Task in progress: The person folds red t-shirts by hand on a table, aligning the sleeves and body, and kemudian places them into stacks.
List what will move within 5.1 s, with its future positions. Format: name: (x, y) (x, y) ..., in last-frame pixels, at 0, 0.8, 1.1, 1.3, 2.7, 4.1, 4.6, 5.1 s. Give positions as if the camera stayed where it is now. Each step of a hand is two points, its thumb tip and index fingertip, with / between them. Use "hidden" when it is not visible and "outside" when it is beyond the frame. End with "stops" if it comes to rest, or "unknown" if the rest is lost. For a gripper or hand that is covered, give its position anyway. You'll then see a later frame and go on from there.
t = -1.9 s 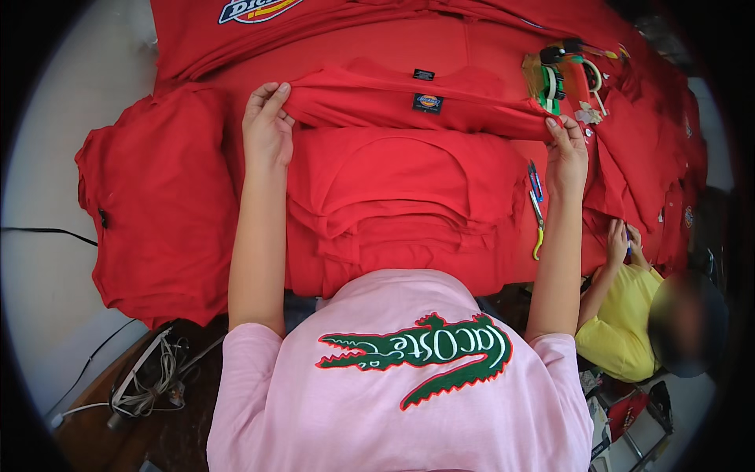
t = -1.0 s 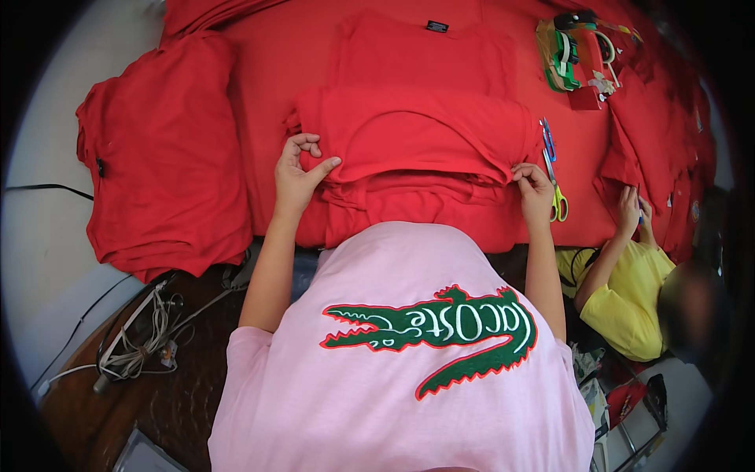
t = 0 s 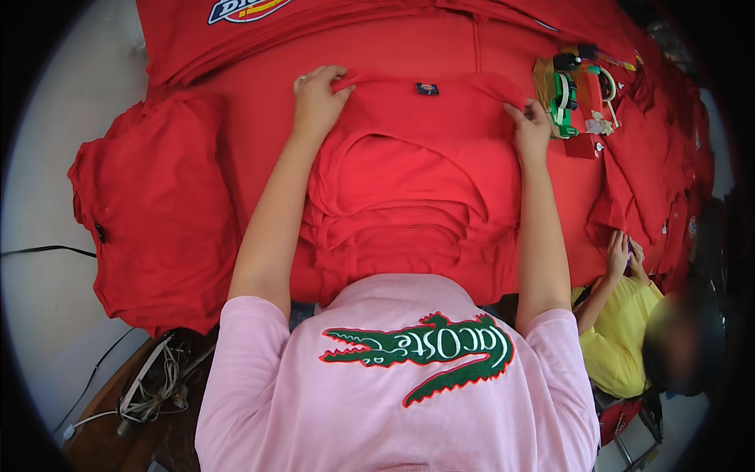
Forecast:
stack of red sleeveless shirts: (415, 183) (404, 226) (408, 224) (406, 223) (405, 187) stops
left hand: (351, 87)/(342, 76) (314, 239)/(315, 237) (314, 237)/(315, 236) (313, 238)/(315, 237) (397, 199)/(394, 157) (481, 338)/(492, 324) (470, 335)/(464, 328) (433, 348)/(429, 345)
right hand: (507, 107)/(513, 102) (512, 242)/(516, 239) (511, 243)/(515, 239) (509, 242)/(513, 237) (497, 207)/(543, 181) (424, 397)/(411, 395) (443, 418)/(446, 411) (455, 398)/(453, 392)

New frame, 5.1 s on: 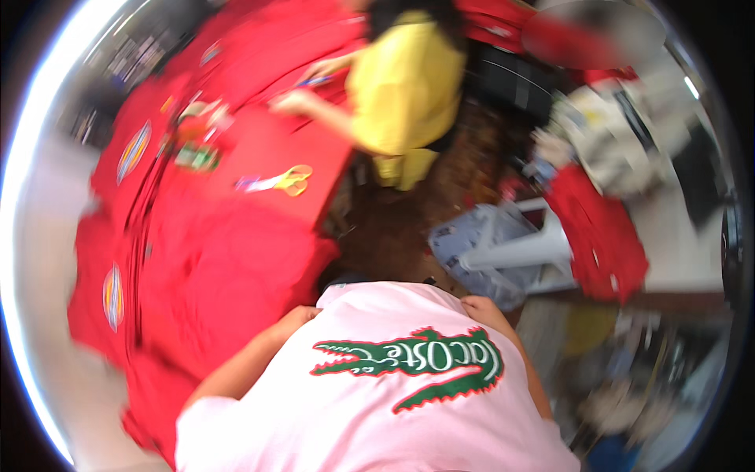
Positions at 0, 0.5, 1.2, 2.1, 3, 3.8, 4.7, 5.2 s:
stack of red sleeveless shirts: (230, 277) (230, 277) (230, 277) (230, 287) (216, 295) stops
left hand: (327, 320)/(334, 321) (324, 370)/(323, 371) (225, 354)/(226, 360) (194, 352)/(196, 362) (237, 313)/(220, 308) (202, 342)/(195, 345) (227, 309)/(222, 307) (200, 345)/(193, 350)
right hand: (459, 308)/(455, 307) (397, 215)/(403, 224) (274, 206)/(275, 200) (243, 206)/(241, 192) (194, 275)/(186, 272) (160, 251)/(163, 254) (168, 298)/(151, 269) (159, 258)/(160, 262)

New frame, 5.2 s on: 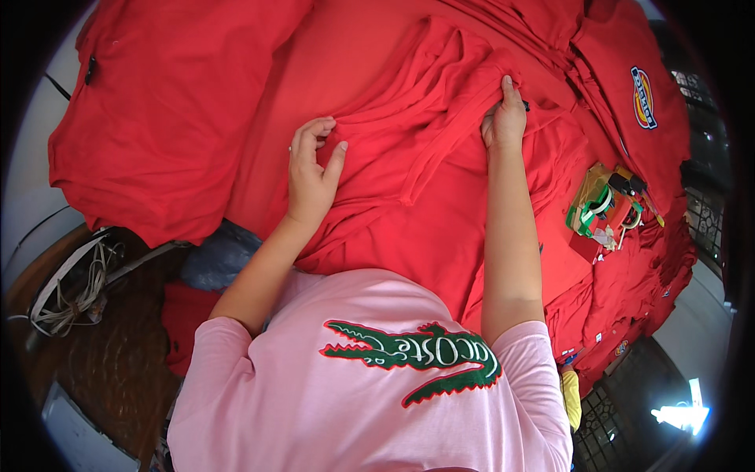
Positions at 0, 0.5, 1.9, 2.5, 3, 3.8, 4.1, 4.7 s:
left hand: (345, 144)/(336, 126) (385, 171)/(374, 167) (402, 196)/(398, 173) (484, 169)/(487, 121) (373, 171)/(374, 160) (419, 215)/(403, 192) (437, 211)/(425, 187) (414, 181)/(415, 177)
right hand: (508, 78)/(499, 71) (491, 70)/(497, 65) (494, 72)/(501, 76) (482, 75)/(495, 69) (508, 73)/(499, 64) (493, 73)/(502, 65) (473, 78)/(496, 61) (478, 81)/(497, 68)

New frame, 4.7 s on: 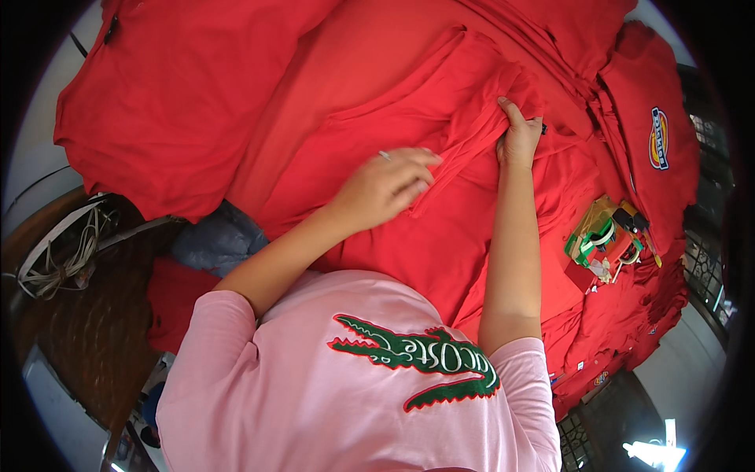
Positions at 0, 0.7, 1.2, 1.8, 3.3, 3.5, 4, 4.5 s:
left hand: (423, 188)/(425, 184) (382, 189)/(370, 178) (455, 206)/(446, 185) (397, 248)/(392, 245) (502, 192)/(503, 145) (449, 216)/(471, 178) (398, 239)/(422, 219) (342, 158)/(343, 142)
right hand: (500, 97)/(521, 87) (502, 94)/(521, 88) (493, 89)/(522, 79) (497, 92)/(519, 81) (514, 90)/(518, 83) (529, 91)/(525, 82) (549, 96)/(527, 82) (545, 96)/(528, 80)

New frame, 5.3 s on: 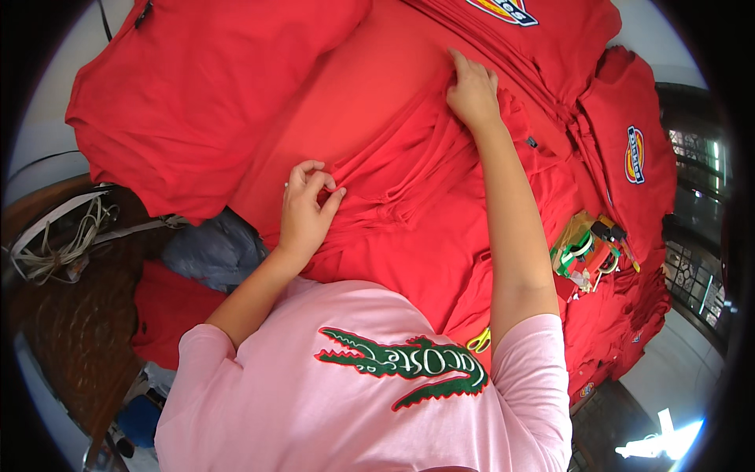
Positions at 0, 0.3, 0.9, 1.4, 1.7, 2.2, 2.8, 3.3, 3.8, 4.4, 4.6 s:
stack of red sleeveless shirts: (425, 206) (435, 208) (429, 217) (417, 224) (419, 215) (424, 219) (415, 225) (423, 219) (414, 215) (425, 236) (423, 238)
left hand: (340, 192)/(329, 189) (364, 232)/(359, 232) (354, 226)/(363, 207) (347, 240)/(358, 228) (341, 199)/(330, 175) (347, 218)/(348, 214) (359, 230)/(360, 228) (353, 227)/(362, 222) (334, 190)/(324, 177) (347, 243)/(343, 243) (345, 241)/(342, 242)
right hand: (453, 78)/(452, 51) (491, 105)/(491, 96) (509, 149)/(509, 140) (503, 139)/(510, 135) (473, 99)/(478, 69) (496, 128)/(505, 133) (419, 168)/(403, 146) (470, 144)/(488, 118) (458, 110)/(457, 81) (505, 205)/(506, 191) (505, 205)/(505, 196)

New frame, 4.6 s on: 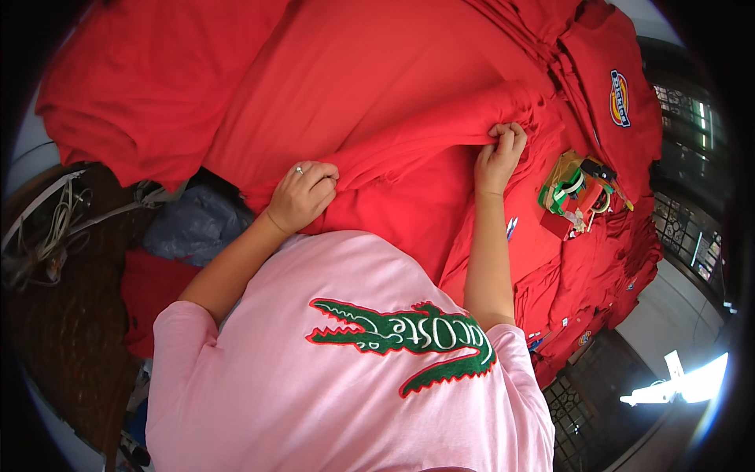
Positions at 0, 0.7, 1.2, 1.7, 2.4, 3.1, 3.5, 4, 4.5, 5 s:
stack of red sleeveless shirts: (413, 177) (423, 162) (430, 161) (432, 153) (455, 160) (452, 159) (449, 153) (461, 162) (463, 165) (466, 165)
left hand: (331, 186)/(329, 186) (372, 234)/(397, 217) (387, 63)/(400, 17) (495, 159)/(500, 137) (520, 58)/(512, 44) (497, 65)/(494, 64) (492, 67)/(491, 65) (542, 149)/(547, 124) (531, 140)/(531, 102) (511, 79)/(520, 64)
right hand: (495, 143)/(494, 133) (480, 152)/(482, 134) (472, 228)/(480, 222) (451, 213)/(460, 209) (488, 230)/(501, 227) (443, 221)/(451, 215) (493, 226)/(505, 219) (486, 228)/(496, 233) (441, 226)/(444, 225) (486, 225)/(496, 218)

